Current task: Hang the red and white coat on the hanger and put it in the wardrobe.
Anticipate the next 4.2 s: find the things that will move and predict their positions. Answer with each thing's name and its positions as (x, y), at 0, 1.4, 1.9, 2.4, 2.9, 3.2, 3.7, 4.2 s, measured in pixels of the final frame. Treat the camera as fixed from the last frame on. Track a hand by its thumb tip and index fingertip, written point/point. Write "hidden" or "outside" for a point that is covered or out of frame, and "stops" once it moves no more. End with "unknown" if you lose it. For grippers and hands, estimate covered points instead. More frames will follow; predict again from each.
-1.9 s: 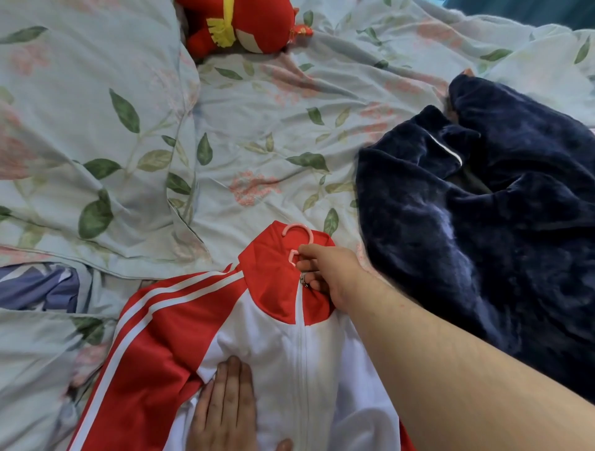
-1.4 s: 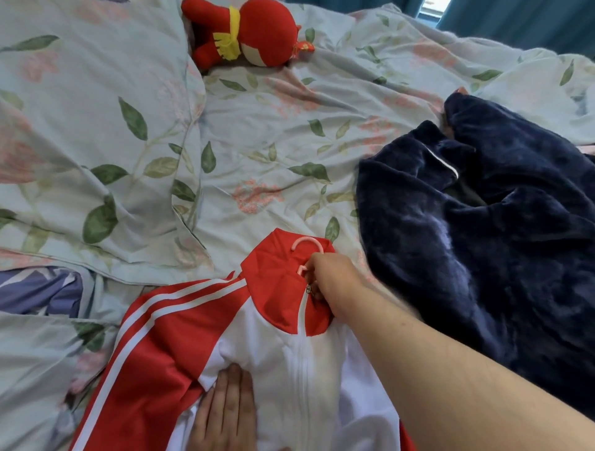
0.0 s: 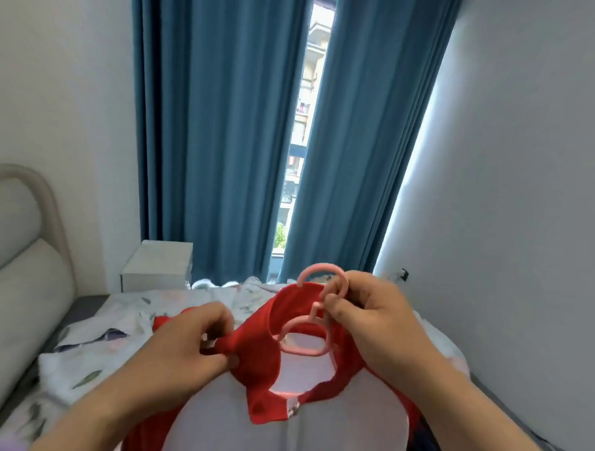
red and white jacket: (284, 409) (430, 199) (419, 209) (410, 201) (427, 201) (430, 212) (543, 288) outside
pink plastic hanger: (309, 321) outside outside (464, 5) outside (483, 20) (567, 103) outside
left hand: (232, 364)/(237, 343) (389, 21)/(375, 59) (391, 5)/(372, 45) outside/(348, 33) outside/(355, 17) (357, 77)/(382, 49) (502, 149)/(492, 144) unknown
right hand: (329, 297)/(322, 313) (592, 58)/(543, 88) (557, 8)/(551, 72) (551, 58)/(535, 68) (528, 95)/(517, 114) (566, 32)/(533, 83) (552, 198)/(594, 177) outside

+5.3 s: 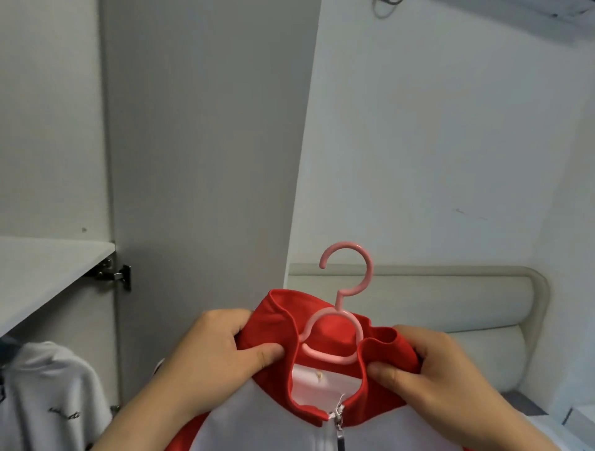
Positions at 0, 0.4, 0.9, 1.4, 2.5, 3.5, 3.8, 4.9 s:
red and white jacket: (321, 423) outside outside outside outside outside outside (84, 432)
pink plastic hanger: (336, 312) (254, 354) (177, 380) (145, 378) (113, 439) (65, 426) (34, 428) (27, 349)
left hand: (284, 348)/(271, 344) (191, 416)/(177, 408) (144, 420)/(115, 450) (115, 411)/(87, 426) outside outside outside outside
right hand: (369, 371)/(368, 362) (291, 404)/(296, 388) (213, 407)/(223, 399) (177, 402)/(176, 398) outside (166, 442)/(161, 446) (167, 439)/(167, 449) (118, 381)/(124, 390)

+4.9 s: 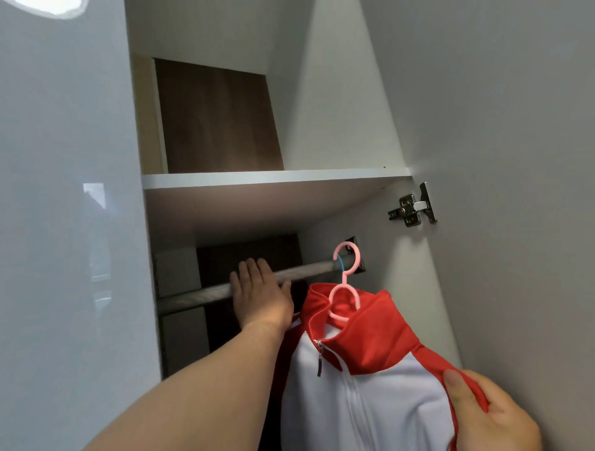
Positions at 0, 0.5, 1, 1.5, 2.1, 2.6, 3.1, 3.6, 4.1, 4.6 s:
red and white jacket: (363, 391) (346, 372) (344, 378) (349, 394) outside outside outside stops
pink plastic hanger: (344, 285) (326, 277) (322, 291) (321, 293) (321, 293) (321, 293) (321, 293) (321, 293) (321, 293) hidden
left hand: (284, 275)/(258, 255) (275, 274)/(268, 268) (275, 274)/(270, 269) (275, 274)/(269, 269) (303, 303)/(280, 301) (326, 450)/(320, 395) outside outside unknown
right hand: (439, 370)/(441, 381) (392, 332)/(393, 332) (382, 337)/(370, 332) (382, 352)/(372, 353) (411, 398)/(415, 412) outside/(384, 421) outside outside outside unknown

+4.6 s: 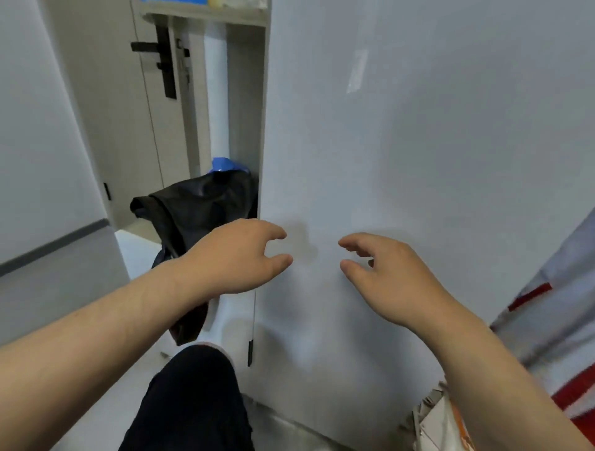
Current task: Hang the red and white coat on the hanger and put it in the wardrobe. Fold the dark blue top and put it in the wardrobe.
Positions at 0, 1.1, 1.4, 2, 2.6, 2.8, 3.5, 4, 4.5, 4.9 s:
left hand: (293, 251)/(288, 228) (28, 276)/(19, 266) (28, 279)/(19, 273) outside outside unknown
right hand: (345, 256)/(336, 234) (89, 252)/(81, 243) (65, 248)/(55, 241) outside outside outside unknown

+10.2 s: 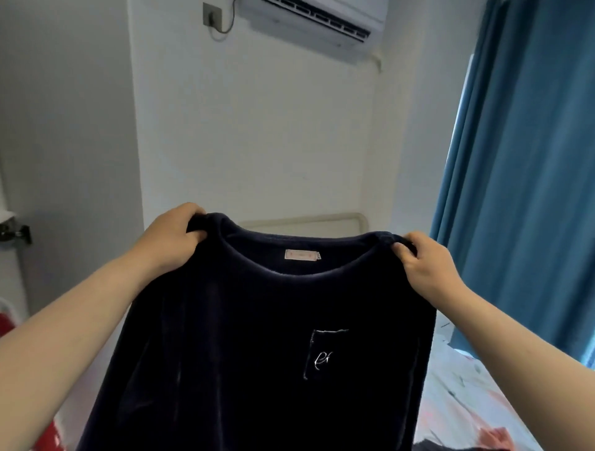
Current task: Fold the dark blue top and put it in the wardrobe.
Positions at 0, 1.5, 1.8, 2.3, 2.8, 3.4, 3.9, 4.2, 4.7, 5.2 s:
dark blue velvet top: (274, 358) (214, 350) (221, 391) (253, 413) (294, 386) (300, 391) (259, 403) (246, 405) (249, 420) (265, 435)
left hand: (202, 229)/(207, 222) (166, 305)/(170, 312) (174, 357)/(178, 356) (192, 372)/(191, 370) (227, 335)/(224, 331) (244, 340)/(251, 342) (217, 385)/(222, 384) (205, 366)/(201, 366) (224, 382)/(209, 372) outside
right hand: (395, 242)/(397, 249) (270, 289)/(270, 291) (273, 325)/(273, 327) (304, 333)/(303, 337) (348, 303)/(344, 307) (328, 323)/(331, 317) (288, 358)/(289, 355) (272, 343)/(273, 341) (267, 354)/(274, 347) (304, 443)/(300, 425)

